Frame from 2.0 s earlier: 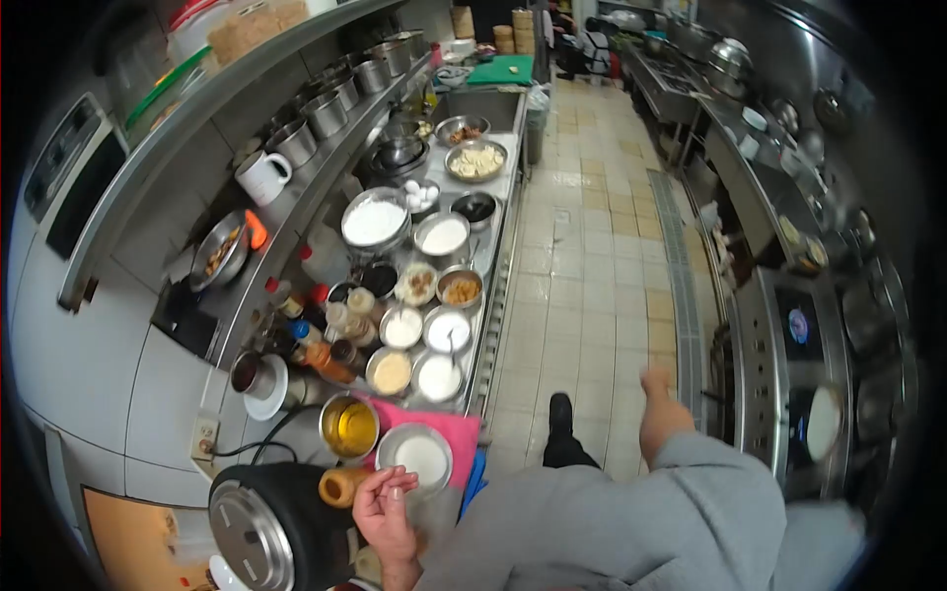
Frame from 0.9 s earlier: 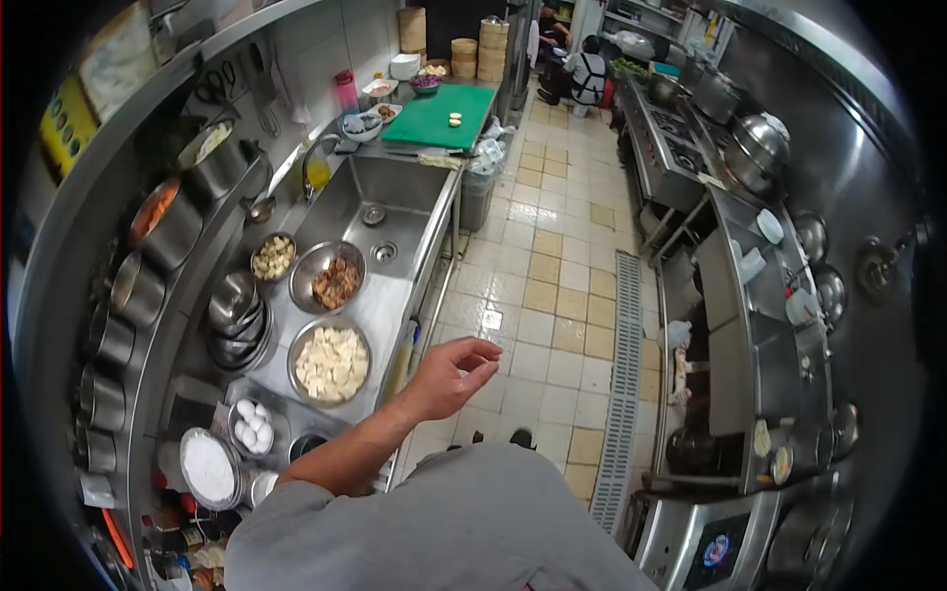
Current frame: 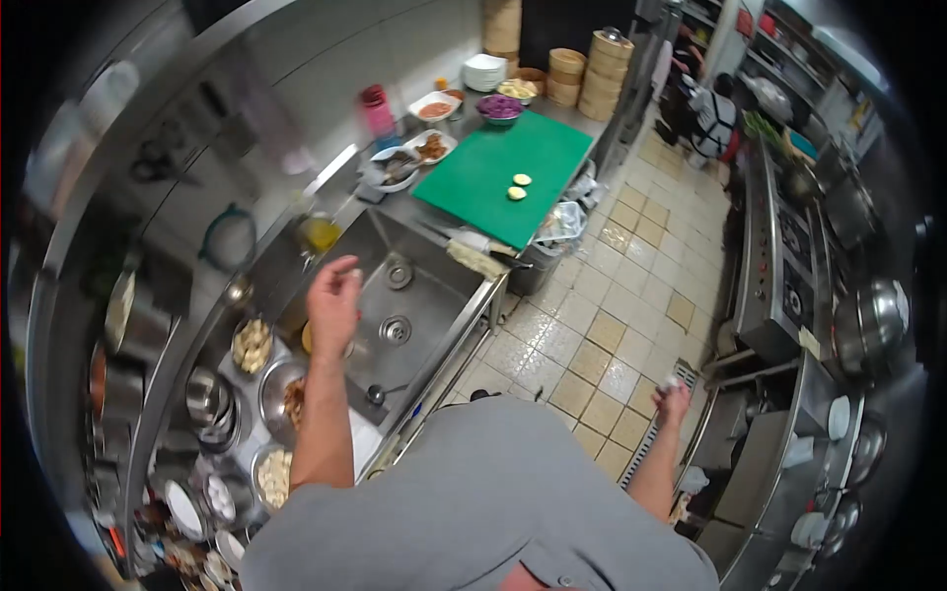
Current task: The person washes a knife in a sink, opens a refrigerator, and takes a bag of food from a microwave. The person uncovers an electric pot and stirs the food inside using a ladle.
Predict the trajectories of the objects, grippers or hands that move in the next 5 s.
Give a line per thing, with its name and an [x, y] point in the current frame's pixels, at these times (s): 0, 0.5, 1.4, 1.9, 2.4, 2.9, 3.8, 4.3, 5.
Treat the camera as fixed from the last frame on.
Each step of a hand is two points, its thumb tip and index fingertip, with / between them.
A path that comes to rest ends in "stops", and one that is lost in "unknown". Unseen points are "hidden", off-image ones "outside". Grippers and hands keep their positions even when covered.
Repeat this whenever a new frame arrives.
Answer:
long-handled steel ladle: [240, 288] [240, 288] [240, 288] [240, 288] [235, 291] [230, 294] [322, 363] [334, 388] [316, 338]
left hand: [358, 276]/[354, 261] [380, 227]/[373, 222] [522, 516]/[521, 520] [575, 514]/[577, 516] [600, 493]/[603, 493] [570, 523]/[573, 524] [334, 364]/[336, 358] [325, 383]/[327, 374] [307, 333]/[308, 329]
right hand: [673, 387]/[673, 381] [652, 335]/[651, 339] [442, 173]/[437, 177] [249, 286]/[244, 282] [206, 307]/[210, 307] [201, 283]/[201, 288] [371, 364]/[367, 362] [295, 270]/[308, 273] [339, 242]/[337, 245]

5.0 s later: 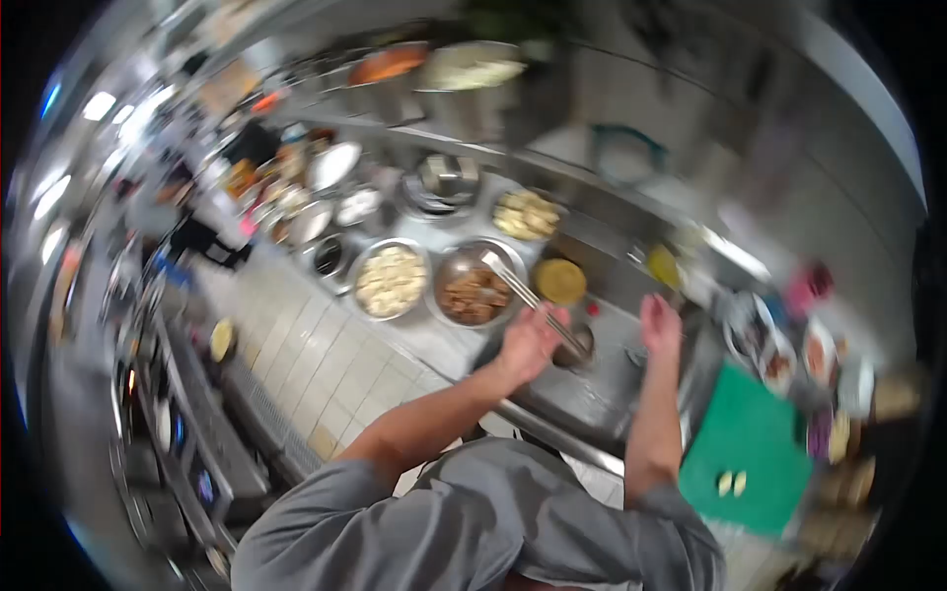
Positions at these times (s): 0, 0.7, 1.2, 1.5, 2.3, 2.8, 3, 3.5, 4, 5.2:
long-handled steel ladle: [545, 312] [615, 286] [617, 282] [595, 309] [571, 360] [527, 397] [429, 439] [285, 460] [261, 399] hidden
left hand: [543, 311]/[549, 310] [676, 317]/[676, 309] [675, 325]/[676, 314] [640, 358]/[644, 347] [568, 365]/[574, 364] [495, 424]/[496, 423] [385, 477]/[389, 464] [282, 500]/[275, 492] [246, 443]/[236, 435] [218, 359]/[221, 357]
right hand: [660, 298]/[656, 298] [679, 320]/[677, 316] [679, 320]/[675, 318] [657, 320]/[654, 318] [624, 268]/[616, 271] [558, 399]/[544, 400] [453, 426]/[453, 421] [248, 431]/[254, 436] [233, 373]/[244, 385] [350, 377]/[364, 375]

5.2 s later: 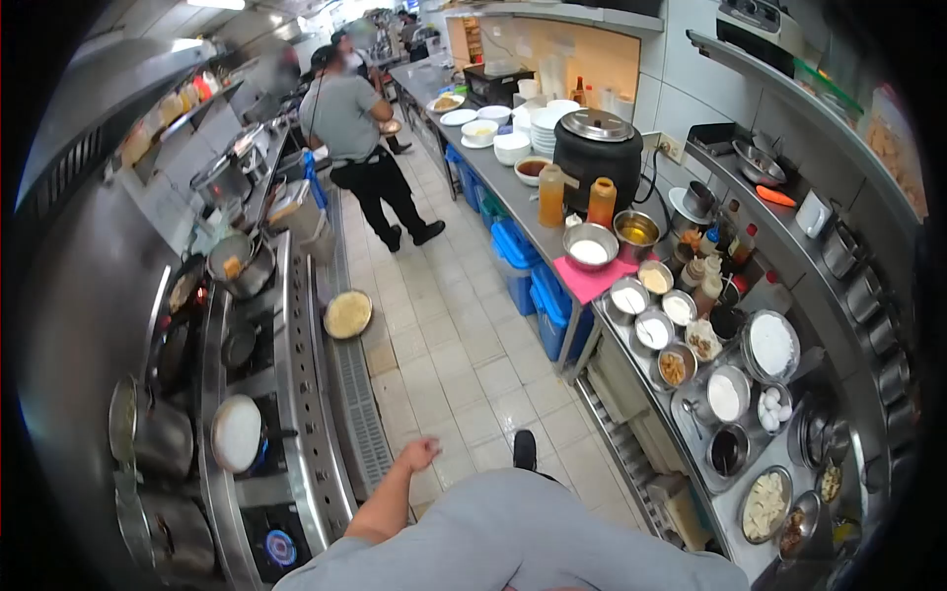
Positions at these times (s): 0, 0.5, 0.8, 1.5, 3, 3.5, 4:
long-handled steel ladle: hidden [595, 410] hidden hidden [668, 147] [573, 100] [606, 116]
round steel pot lid: [596, 126] [596, 126] [596, 126] [596, 126] [447, 163] [388, 266] [390, 236]
left hand: [437, 451]/[433, 443] [391, 400]/[392, 402] [415, 259]/[416, 264] [536, 125]/[536, 121] [451, 139]/[446, 150] [384, 247]/[388, 248] [382, 221]/[390, 224]
right hand: [633, 553]/[640, 551] [577, 380]/[584, 385] [586, 440]/[591, 446] [576, 416]/[573, 420] [683, 158]/[683, 158] [585, 100]/[586, 99] [603, 110]/[609, 118]

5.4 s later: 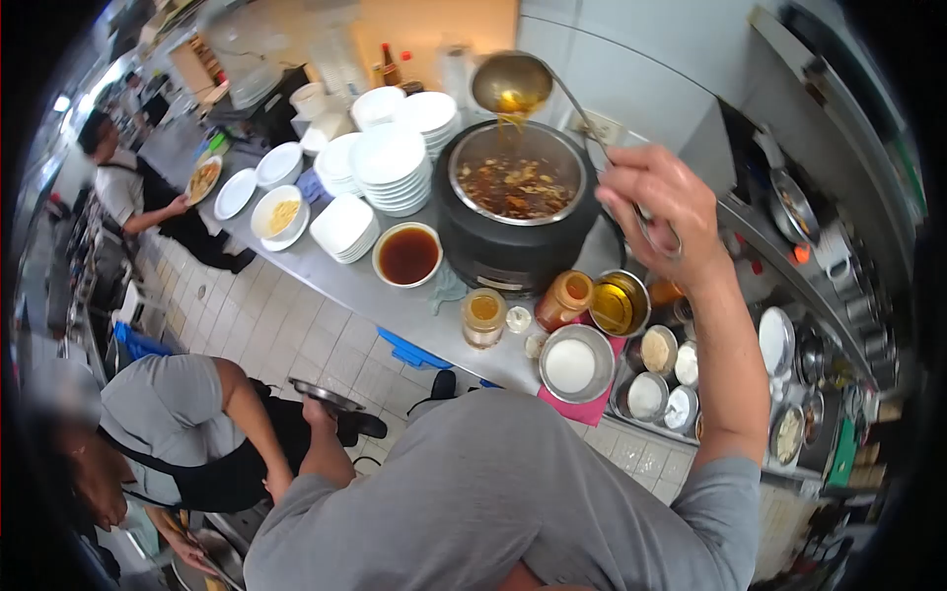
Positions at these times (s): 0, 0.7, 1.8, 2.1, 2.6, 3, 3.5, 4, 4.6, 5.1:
long-handled steel ladle: [570, 106] [546, 186] [485, 160] [570, 147] [403, 149] [491, 206] [532, 157] [473, 128] [493, 216] [537, 149]
round steel pot lid: [327, 394] [323, 396] [296, 370] [297, 390] [295, 411] [292, 385] [296, 371] [301, 383] [302, 373] [298, 387]
left hand: [305, 389]/[318, 389] [303, 393]/[316, 397] [277, 368]/[290, 370] [278, 387]/[292, 391] [278, 409]/[291, 410] [273, 381]/[286, 387] [277, 364]/[291, 372] [282, 371]/[295, 379] [282, 361]/[296, 373] [280, 378]/[293, 386]
right hand: [612, 187]/[616, 182] [540, 184]/[545, 186] [497, 133]/[509, 136] [581, 79]/[586, 95] [401, 156]/[404, 152] [496, 229]/[495, 222] [528, 149]/[540, 162] [491, 120]/[498, 119] [499, 231]/[500, 223] [535, 110]/[546, 125]

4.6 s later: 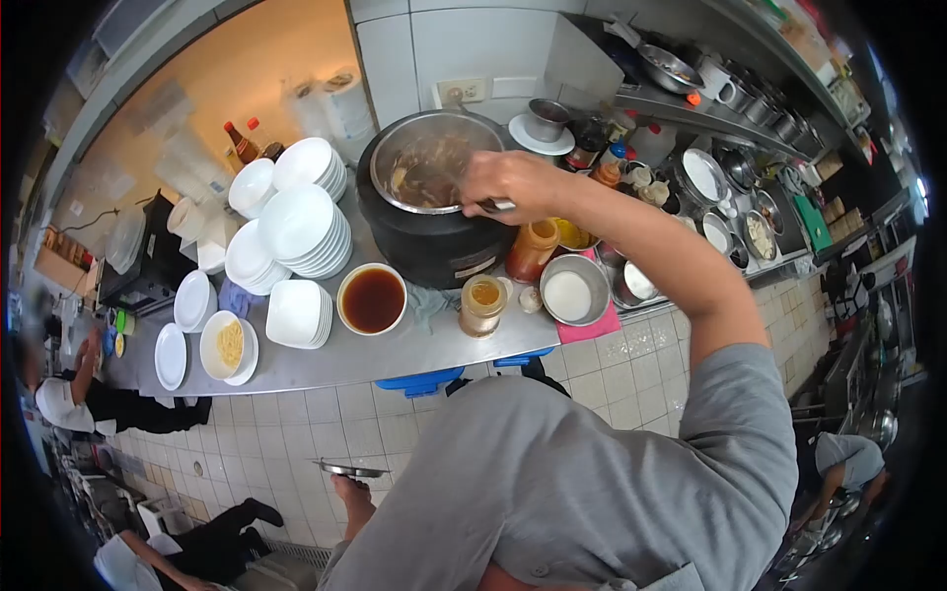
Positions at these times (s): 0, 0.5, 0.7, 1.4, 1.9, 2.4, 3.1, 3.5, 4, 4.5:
long-handled steel ladle: [466, 204] [466, 127] [444, 105] [451, 179] [471, 143] [452, 96] [460, 166] [470, 125] [455, 113] [481, 167]
round steel pot lid: [352, 470] [358, 485] [362, 484] [352, 470] [357, 478] [359, 469] [362, 462] [372, 473] [369, 462] [414, 496]
left hand: [327, 474]/[346, 474] [336, 489]/[353, 487] [339, 484]/[354, 485] [332, 472]/[348, 475] [337, 481]/[352, 483] [339, 473]/[355, 475] [342, 462]/[358, 469] [352, 473]/[368, 478] [350, 467]/[369, 469] [396, 503]/[414, 504]
right hand: [480, 213]/[476, 206] [449, 94]/[462, 102] [454, 62]/[462, 63] [502, 216]/[497, 210] [453, 126]/[466, 133] [513, 141]/[492, 132] [449, 173]/[459, 170] [452, 104]/[466, 107] [528, 184]/[526, 173] [475, 175]/[474, 170]

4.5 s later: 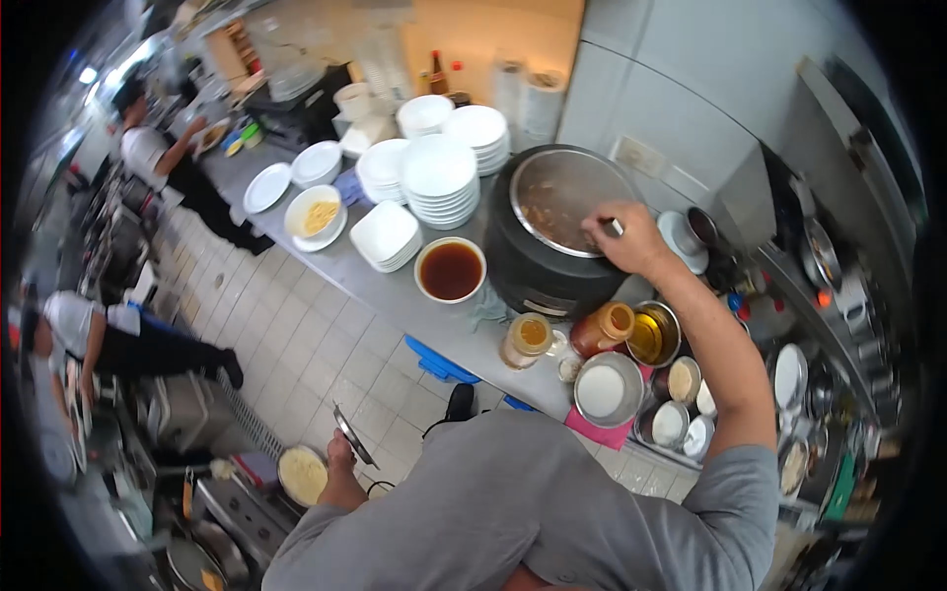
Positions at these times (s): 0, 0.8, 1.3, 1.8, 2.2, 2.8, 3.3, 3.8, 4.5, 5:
long-handled steel ladle: [599, 229] [634, 173] [608, 237] [617, 185] [612, 161] [612, 196] [614, 175] [635, 136] [612, 218] [636, 156]
round steel pot lid: [354, 436] [348, 419] [346, 435] [348, 466] [346, 414] [347, 450] [350, 460] [353, 410] [350, 456] [352, 433]
left hand: [336, 428]/[348, 441] [330, 413]/[342, 426] [330, 432]/[345, 445] [333, 461]/[346, 470] [332, 411]/[345, 427] [334, 446]/[345, 458] [336, 455]/[349, 465] [337, 406]/[350, 422] [336, 451]/[349, 461] [340, 427]/[349, 441]
right hand: [590, 232]/[592, 228] [666, 267]/[670, 257] [595, 234]/[601, 231] [646, 151]/[645, 152] [661, 246]/[655, 236] [599, 188]/[603, 189] [627, 148]/[626, 155] [682, 221]/[682, 209] [601, 216]/[605, 218] [667, 130]/[672, 133]

